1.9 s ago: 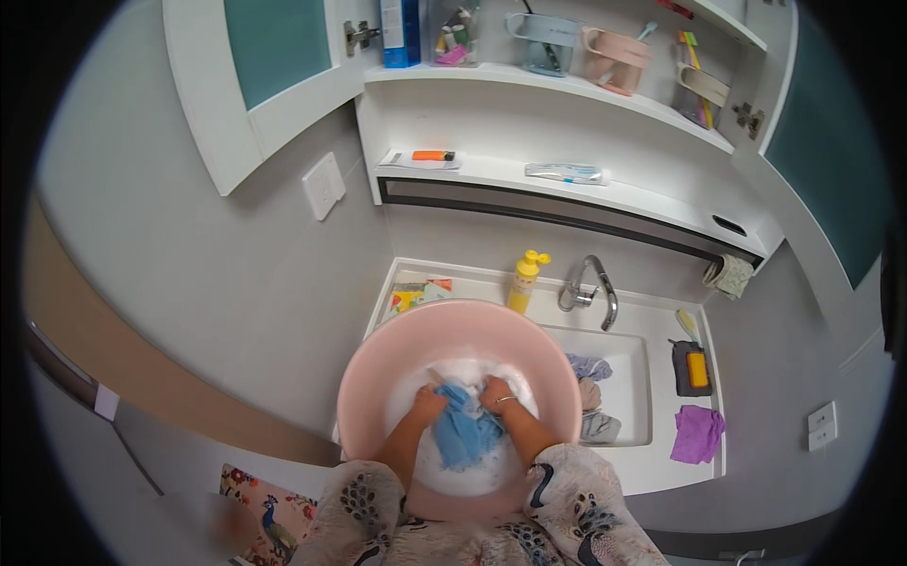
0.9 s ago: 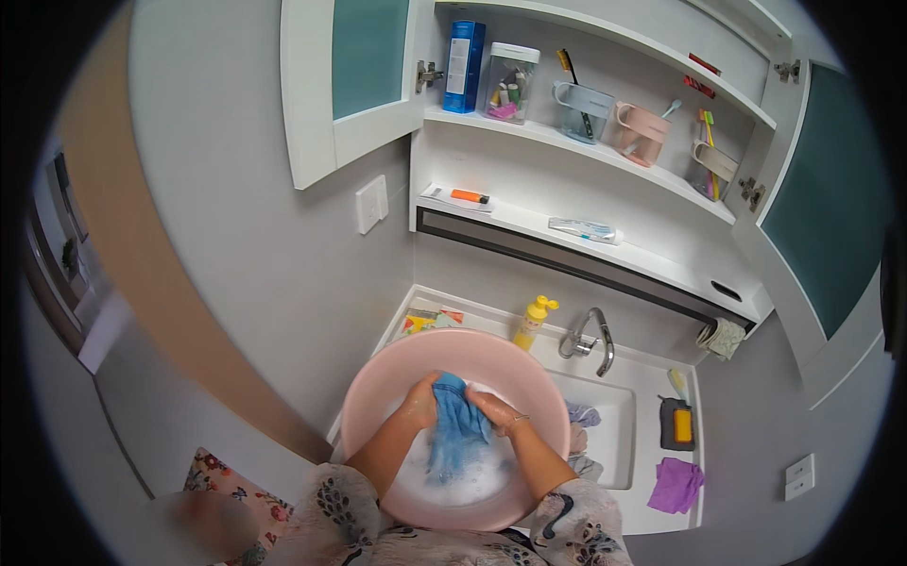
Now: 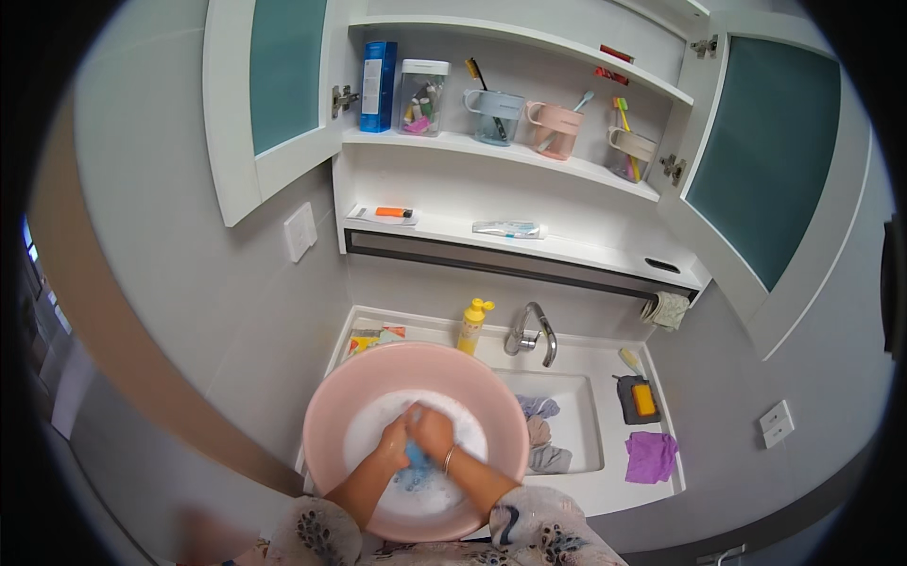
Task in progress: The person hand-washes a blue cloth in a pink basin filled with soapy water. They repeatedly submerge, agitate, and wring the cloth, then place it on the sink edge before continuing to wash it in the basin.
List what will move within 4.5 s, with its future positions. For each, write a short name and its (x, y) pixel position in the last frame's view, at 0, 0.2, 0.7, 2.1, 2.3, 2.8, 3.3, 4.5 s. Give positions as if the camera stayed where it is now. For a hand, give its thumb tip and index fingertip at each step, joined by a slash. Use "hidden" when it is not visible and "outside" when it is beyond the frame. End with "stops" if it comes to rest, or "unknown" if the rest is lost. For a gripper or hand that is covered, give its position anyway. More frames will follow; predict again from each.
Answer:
blue cloth: (415, 463) (428, 433) (419, 433) (440, 433) (415, 441) (422, 451) (430, 441) (419, 437)
left hand: (405, 409)/(420, 414) (403, 400)/(416, 401) (407, 405)/(411, 406) (420, 400)/(429, 408) (388, 402)/(395, 410) (405, 407)/(421, 412) (422, 418)/(423, 419) (405, 400)/(412, 405)
right hand: (412, 407)/(417, 410) (449, 389)/(444, 394) (425, 388)/(430, 399) (442, 386)/(442, 401) (430, 428)/(430, 429) (414, 402)/(419, 408) (437, 395)/(441, 399) (415, 385)/(417, 392)

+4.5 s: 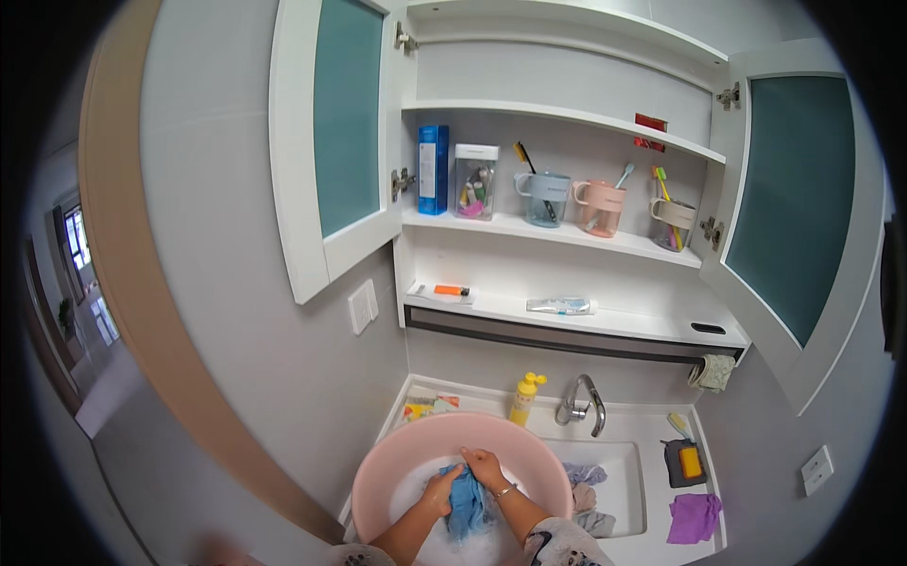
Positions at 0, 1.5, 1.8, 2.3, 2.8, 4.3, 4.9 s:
blue cloth: (465, 501) (441, 493) (455, 493) (446, 507) (458, 514) (451, 505) (449, 506)
left hand: (454, 466)/(460, 470) (442, 478)/(448, 483) (452, 475)/(478, 483) (444, 474)/(447, 474) (450, 471)/(473, 485) (438, 460)/(451, 468) (433, 473)/(435, 471)
right hand: (465, 452)/(466, 458) (438, 496)/(438, 496) (443, 492)/(450, 498) (465, 478)/(465, 483) (452, 475)/(457, 478) (450, 453)/(453, 465) (453, 472)/(447, 470)

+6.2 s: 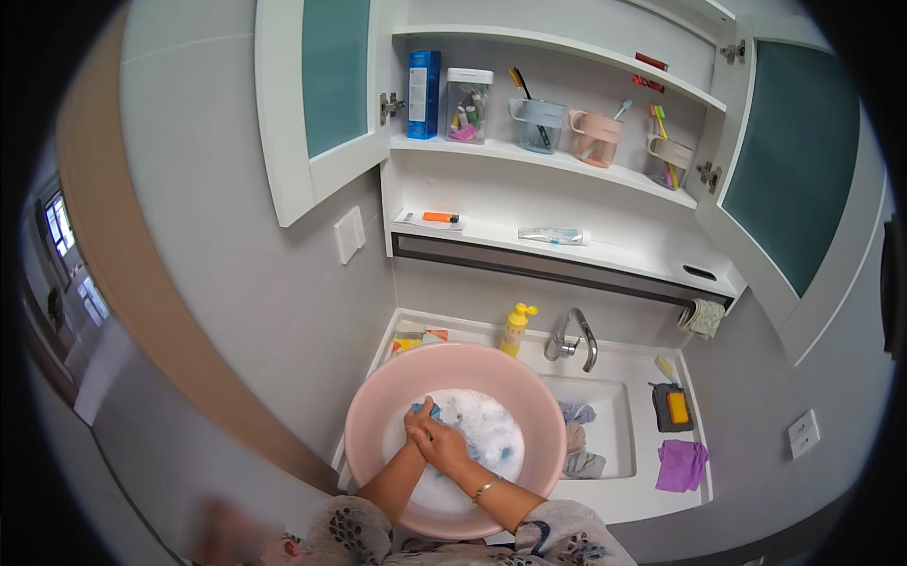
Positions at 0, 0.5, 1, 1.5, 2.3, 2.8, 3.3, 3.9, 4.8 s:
blue cloth: (435, 420) (460, 438) (457, 433) (446, 440) (444, 447) (433, 442) (455, 445) (463, 468) (459, 450)
left hand: (431, 401)/(434, 403) (452, 400)/(462, 406) (435, 407)/(432, 399) (435, 401)/(442, 409) (441, 417)/(436, 419) (400, 394)/(403, 401) (421, 401)/(421, 402) (440, 403)/(450, 404) (426, 424)/(431, 424)
right hand: (434, 415)/(437, 418) (472, 388)/(476, 403) (479, 420)/(484, 416) (430, 414)/(432, 415) (442, 420)/(439, 410) (470, 458)/(472, 459) (475, 411)/(482, 410) (444, 404)/(450, 408) (466, 423)/(471, 416)

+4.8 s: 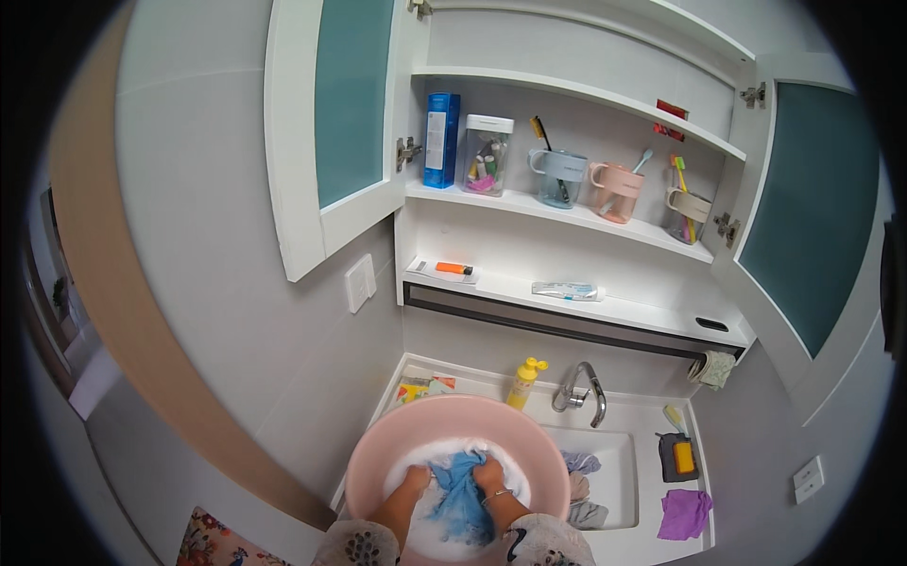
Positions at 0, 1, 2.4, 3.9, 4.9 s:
blue cloth: (459, 497) (452, 478) (454, 494) (441, 494) (455, 506)
left hand: (427, 470)/(432, 470) (432, 448)/(437, 449) (423, 448)/(430, 447) (413, 462)/(415, 462) (445, 451)/(456, 458)
right hand: (468, 471)/(473, 465) (465, 445)/(473, 439) (461, 471)/(463, 468) (445, 479)/(450, 474) (448, 452)/(453, 460)

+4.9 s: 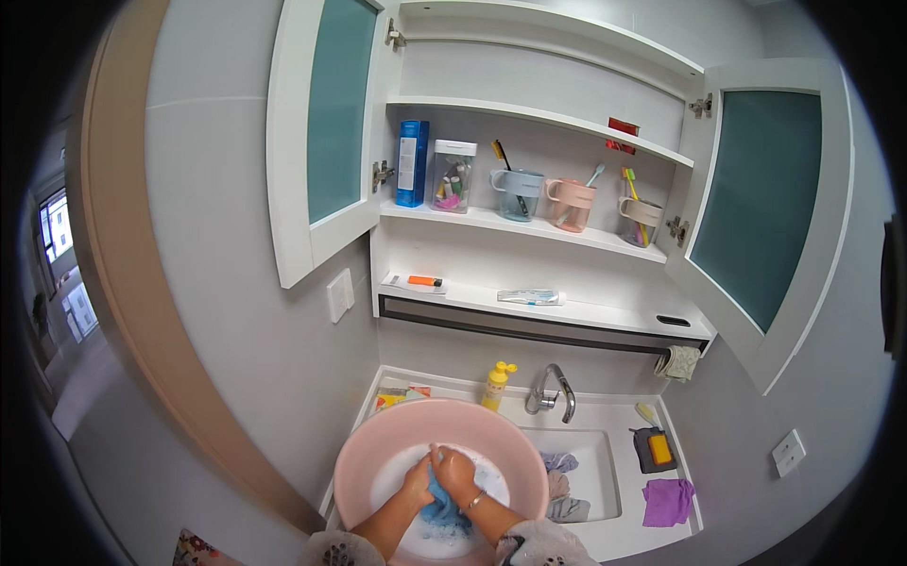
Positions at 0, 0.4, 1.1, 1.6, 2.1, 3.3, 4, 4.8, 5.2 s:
blue cloth: (442, 505) (452, 487) (438, 512) (449, 506) (453, 487) (436, 483) (443, 507) (433, 488) (438, 481)
left hand: (428, 453)/(440, 460) (424, 453)/(430, 456) (421, 463)/(427, 466) (432, 457)/(448, 461) (447, 463)/(454, 465) (408, 447)/(411, 443) (417, 455)/(437, 462) (409, 450)/(413, 447) (402, 449)/(413, 451)
right hand: (432, 452)/(437, 460) (461, 442)/(465, 451) (417, 472)/(420, 474) (440, 454)/(445, 466) (478, 434)/(473, 446) (458, 477)/(463, 478) (418, 474)/(421, 468) (455, 484)/(460, 479) (475, 447)/(468, 449)

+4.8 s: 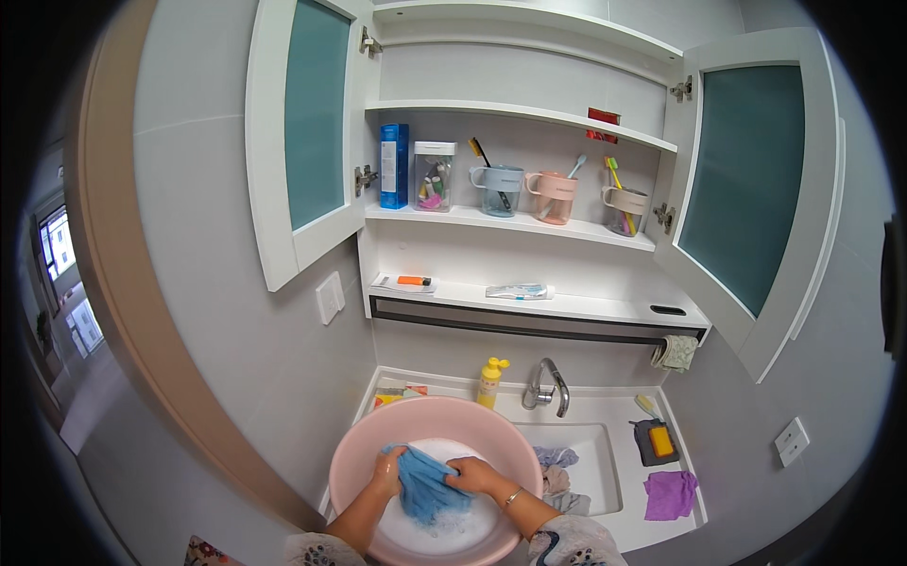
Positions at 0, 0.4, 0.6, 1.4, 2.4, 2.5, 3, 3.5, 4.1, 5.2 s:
blue cloth: (425, 485) (429, 478) (437, 476) (441, 511) (436, 497) (440, 495) (439, 487) (420, 482) (433, 493) (448, 485)
left hand: (400, 448)/(405, 445) (393, 448)/(405, 450) (396, 443)/(409, 446) (414, 454)/(431, 456) (407, 454)/(424, 456) (409, 455)/(425, 455) (423, 453)/(437, 456) (396, 452)/(400, 451) (414, 454)/(428, 455) (415, 450)/(425, 456)
right hand: (446, 481)/(452, 476) (463, 443)/(457, 445) (465, 436)/(457, 438) (412, 468)/(415, 474) (418, 452)/(423, 465) (413, 462)/(420, 473) (437, 445)/(439, 457) (418, 471)/(417, 452) (418, 450)/(427, 460) (413, 469)/(419, 473)

